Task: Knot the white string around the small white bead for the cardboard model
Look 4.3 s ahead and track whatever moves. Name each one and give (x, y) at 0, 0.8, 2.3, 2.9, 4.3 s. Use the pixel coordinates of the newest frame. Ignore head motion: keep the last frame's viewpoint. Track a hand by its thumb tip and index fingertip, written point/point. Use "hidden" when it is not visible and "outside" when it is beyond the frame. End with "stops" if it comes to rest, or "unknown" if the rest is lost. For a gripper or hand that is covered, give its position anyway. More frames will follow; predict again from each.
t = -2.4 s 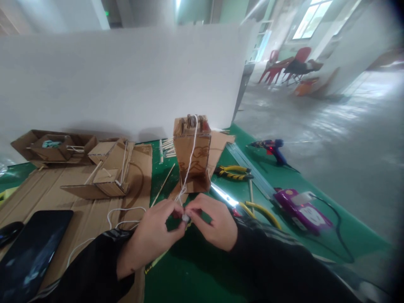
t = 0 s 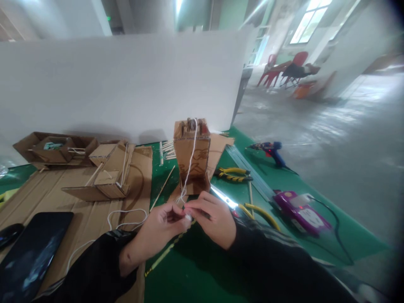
small white bead: (188, 217) (186, 215) (187, 220) (179, 213) (184, 216)
white string: (181, 200) (182, 199) (187, 202) stops
left hand: (189, 220)/(184, 218) (185, 219)/(190, 210) (187, 223)/(193, 215) (179, 215)/(182, 210) (183, 217)/(187, 213)
right hand: (189, 207)/(184, 208) (190, 204)/(184, 207) (191, 207)/(186, 211) (187, 216)/(183, 221) (186, 213)/(182, 218)

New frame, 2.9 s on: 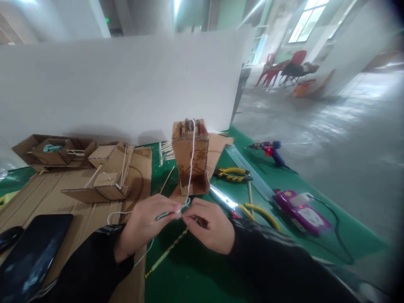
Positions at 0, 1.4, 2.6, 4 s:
white string: (187, 204) (189, 202) (168, 217) (170, 218)
right hand: (187, 217)/(183, 222) (186, 214)/(182, 219) (190, 209)/(185, 211) (188, 220)/(183, 225)

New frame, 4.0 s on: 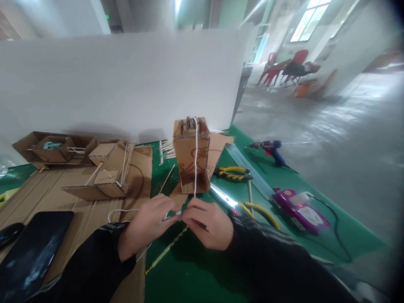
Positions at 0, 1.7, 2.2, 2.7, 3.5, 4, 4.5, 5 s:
small white bead: (179, 213) hidden hidden (91, 244) hidden hidden (94, 230) (155, 215)
white string: (170, 215) (149, 221) (155, 226) (158, 241) (204, 226) (200, 231) (195, 238) (153, 247)
right hand: (188, 218)/(183, 223) (210, 197)/(202, 198) (283, 174)/(264, 165) (179, 239)/(177, 231) (256, 187)/(262, 195) unknown

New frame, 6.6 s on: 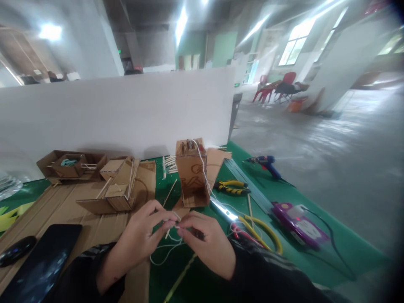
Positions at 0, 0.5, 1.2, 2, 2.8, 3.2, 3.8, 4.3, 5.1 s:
white string: (173, 239) (181, 231) (195, 219) (205, 182) (212, 232) (214, 232) (214, 232) (182, 233) (193, 208)
left hand: (170, 220)/(177, 219) (162, 220)/(165, 223) (139, 201)/(143, 207) (199, 237)/(199, 252) (183, 235)/(172, 251) (182, 232)/(170, 246) (182, 227)/(173, 245) (175, 215)/(181, 229) (143, 204)/(160, 207)
right hand: (180, 229)/(176, 233) (206, 214)/(202, 219) (240, 215)/(237, 224) (197, 232)/(189, 231) (233, 210)/(232, 217) unknown

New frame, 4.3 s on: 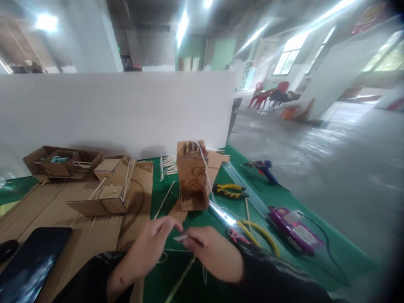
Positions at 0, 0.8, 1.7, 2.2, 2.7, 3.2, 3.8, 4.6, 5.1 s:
small white bead: hidden hidden (182, 236) (190, 229) (187, 232) (187, 238) (185, 252) (186, 237) (185, 246)
white string: (181, 238) (194, 213) (206, 205) (205, 206) (204, 207) (204, 207) (196, 211) (200, 210) (199, 211)
left hand: (173, 219)/(179, 233) (141, 208)/(159, 210) (174, 238)/(176, 224) (178, 249)/(183, 233) (182, 254)/(185, 262) (185, 253)/(186, 269) (172, 250)/(177, 249) (182, 253)/(183, 258) (184, 250)/(180, 265)
right hand: (183, 239)/(187, 252) (213, 236)/(204, 215) (181, 237)/(180, 234) (194, 225)/(186, 220) (190, 234)/(183, 229) (189, 240)/(184, 233) (187, 248)/(183, 254) (184, 238)/(183, 235) (190, 243)/(185, 243)

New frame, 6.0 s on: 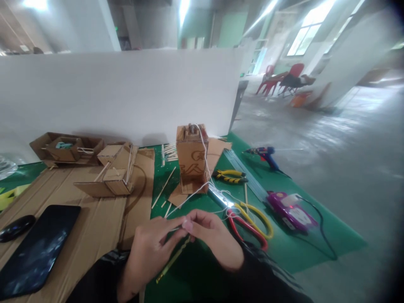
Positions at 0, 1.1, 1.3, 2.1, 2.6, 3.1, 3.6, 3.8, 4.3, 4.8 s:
small white bead: (184, 225) (185, 235) (187, 244) (186, 236) (187, 227) (188, 223) (187, 227) (184, 225) stops
left hand: (182, 230)/(187, 221) (178, 237)/(187, 231) (181, 239)/(184, 238) (181, 235)/(189, 228) (179, 228)/(181, 230) (178, 223)/(177, 225) (184, 228)/(188, 222) (182, 226)/(185, 224) (182, 228)/(187, 224) (182, 227)/(190, 222)
right hand: (185, 221)/(185, 228) (182, 232)/(185, 238) (184, 239)/(185, 244) (189, 232)/(181, 242) (189, 227)/(186, 224) (191, 221)/(185, 220) (189, 226)/(188, 213) (188, 223)/(187, 221) (188, 225)/(179, 228) (186, 222)/(178, 234)

